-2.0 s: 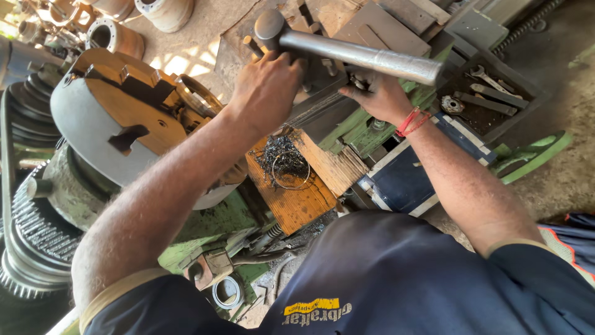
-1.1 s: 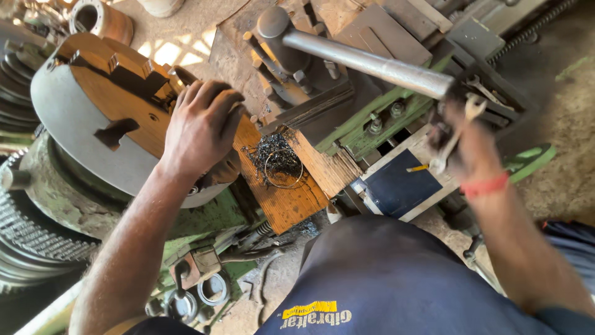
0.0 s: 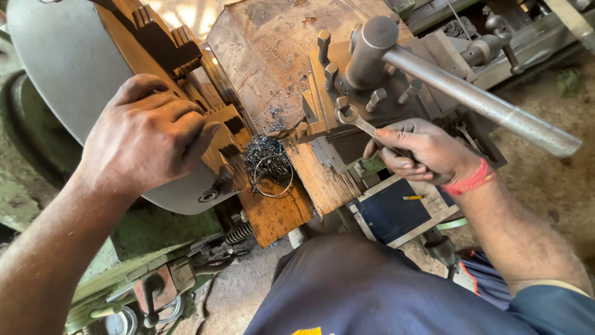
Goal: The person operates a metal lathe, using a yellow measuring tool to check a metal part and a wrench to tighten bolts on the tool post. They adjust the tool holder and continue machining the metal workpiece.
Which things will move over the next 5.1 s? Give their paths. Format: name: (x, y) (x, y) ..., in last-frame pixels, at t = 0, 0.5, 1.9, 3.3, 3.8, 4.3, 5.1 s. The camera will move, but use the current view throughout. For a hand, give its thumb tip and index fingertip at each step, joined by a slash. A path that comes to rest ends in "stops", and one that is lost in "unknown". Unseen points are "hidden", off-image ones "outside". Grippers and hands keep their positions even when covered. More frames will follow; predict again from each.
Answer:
steel open-ended wrench: (374, 133) (327, 135) (379, 146) (357, 161) (344, 157) (343, 161) (365, 145)
left hand: (214, 126)/(187, 131) (215, 132)/(191, 136) (216, 129)/(192, 135) (108, 150)/(124, 148) unknown
right hand: (379, 130)/(367, 155) (295, 121)/(288, 145) (380, 137)/(374, 168) (340, 151)/(358, 181) (325, 156)/(341, 181) (323, 161)/(327, 190) (364, 142)/(366, 167)

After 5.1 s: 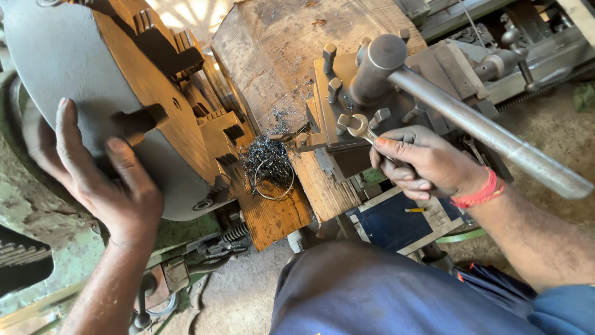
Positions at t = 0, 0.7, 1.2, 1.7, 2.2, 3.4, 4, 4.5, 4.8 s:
steel open-ended wrench: (383, 146) (374, 163) (368, 155) (369, 153) (371, 161) (354, 155) (400, 136) (398, 149) (397, 151)
left hand: (114, 142)/(65, 110) (249, 180)/(267, 155) (244, 175)/(267, 151) (243, 181)/(252, 153) (232, 181)/(235, 158) (225, 176)/(229, 161) (219, 180)/(227, 161) (220, 180)/(226, 161) (226, 177)/(229, 161)
right hand: (382, 143)/(381, 170) (352, 151)/(380, 184) (354, 148)/(383, 178) (358, 155)/(385, 182) (356, 167)/(388, 185) (328, 140)/(339, 172) (392, 124)/(390, 157) (385, 150)/(421, 172) (381, 158)/(419, 174)

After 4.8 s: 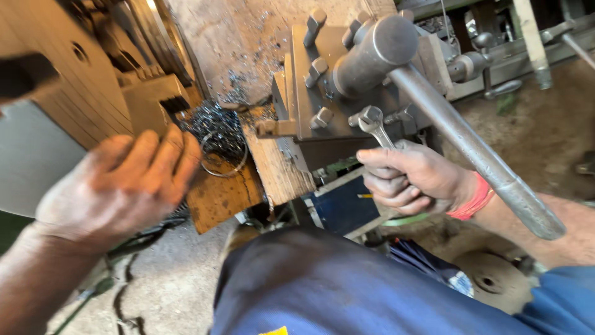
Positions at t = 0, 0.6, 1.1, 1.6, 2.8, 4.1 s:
steel open-ended wrench: (387, 144) (378, 148) (379, 164) (368, 152) (401, 186) (419, 156)
left hand: (176, 153)/(180, 133) (180, 147)/(179, 120) (364, 140)/(382, 117) (341, 122)/(348, 108) (336, 124)/(351, 122) (329, 141)/(341, 146)
right hand: (369, 150)/(407, 173) (357, 150)/(386, 176) (355, 164)/(374, 194) (350, 158)/(376, 180) (402, 181)/(393, 207) (424, 161)/(412, 165)

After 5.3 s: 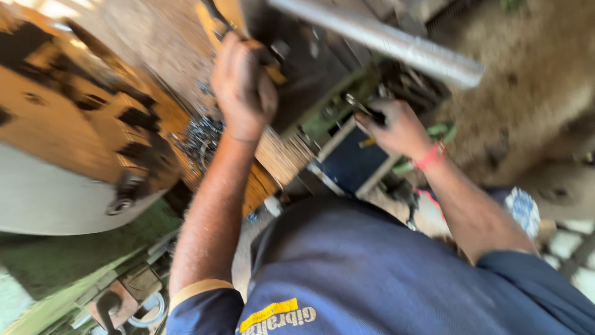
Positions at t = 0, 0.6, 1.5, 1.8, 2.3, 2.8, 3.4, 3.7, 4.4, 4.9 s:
steel open-ended wrench: (364, 109) (372, 131) (305, 176) (355, 207) (359, 223) (329, 203) (332, 201) (332, 204) (328, 199) (325, 194)
yellow tool bit: (368, 142) (311, 146) (239, 149) (262, 180) (246, 168) (247, 135) (211, 135) (214, 131) (227, 128) (222, 127)
left hand: (252, 68)/(261, 53) (248, 94)/(255, 86) (211, 158)/(215, 149) (219, 171)/(227, 162) (201, 145)/(203, 142) (213, 133)/(198, 115) (178, 137)/(183, 128) (179, 137)/(184, 124) (206, 131)/(201, 114) (207, 131)/(203, 119)
right hand: (358, 120)/(365, 119) (363, 137)/(372, 133) (303, 185)/(306, 172) (356, 212)/(358, 202) (360, 229)/(362, 215) (328, 210)/(327, 196) (343, 209)/(331, 192) (342, 212)/(330, 195) (335, 207)/(327, 193) (329, 203)/(325, 189)

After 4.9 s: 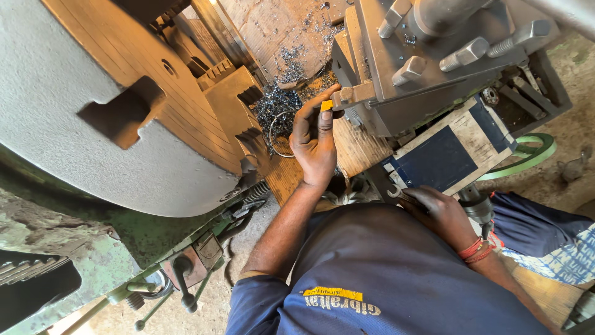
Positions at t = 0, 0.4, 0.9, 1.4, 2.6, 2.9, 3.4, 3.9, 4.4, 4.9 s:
steel open-ended wrench: (405, 197) (408, 196) (408, 197) (411, 199) (413, 205) (414, 208) (418, 205) (510, 110) (484, 73) (477, 70)
yellow tool bit: (327, 105) (329, 103) (327, 100) (323, 98) (296, 102) (284, 99) (286, 97) hidden hidden hidden
left hand: (327, 111)/(325, 96) (331, 114)/(326, 96) (326, 105)/(321, 89) (326, 102)/(324, 85) (311, 107)/(305, 98) (302, 105)/(293, 93) (304, 103)/(296, 88) (316, 145)/(318, 141) (343, 192)/(337, 187) (347, 192)/(343, 186)
right hand: (408, 207)/(407, 192) (409, 206)/(408, 191) (409, 206)/(407, 191) (410, 208)/(410, 194) (411, 214)/(412, 201) (414, 216)/(415, 204) (419, 214)/(420, 201) (501, 109)/(503, 111) (483, 79)/(487, 75) (476, 77)/(478, 70)

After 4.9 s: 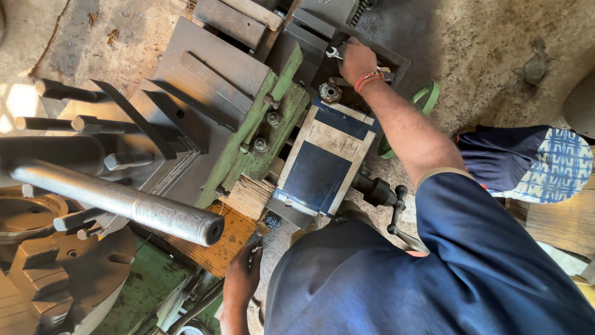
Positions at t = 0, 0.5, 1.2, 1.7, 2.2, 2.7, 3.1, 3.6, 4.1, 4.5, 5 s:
steel open-ended wrench: (339, 55) (338, 51) (360, 102) (266, 205) (248, 241) (247, 240) (245, 237) stops
thin metal shim: hidden hidden hidden (240, 222) (148, 261) (119, 255) (125, 249) (120, 252) (131, 233) (122, 236) (126, 226)
left hand: (260, 251)/(259, 244) (264, 251)/(262, 245) (256, 242)/(256, 235) (236, 241)/(238, 229) (151, 268)/(148, 265) (131, 262)/(116, 263) (136, 257)/(124, 254) (123, 259)/(119, 254) (134, 240)/(130, 236) (127, 239)/(117, 239) (125, 233)/(126, 225)
right hand: (343, 61)/(341, 54) (343, 57)/(342, 49) (349, 66)/(350, 62) (246, 222)/(244, 212) (234, 246)/(233, 238) (234, 242)/(237, 234) stops

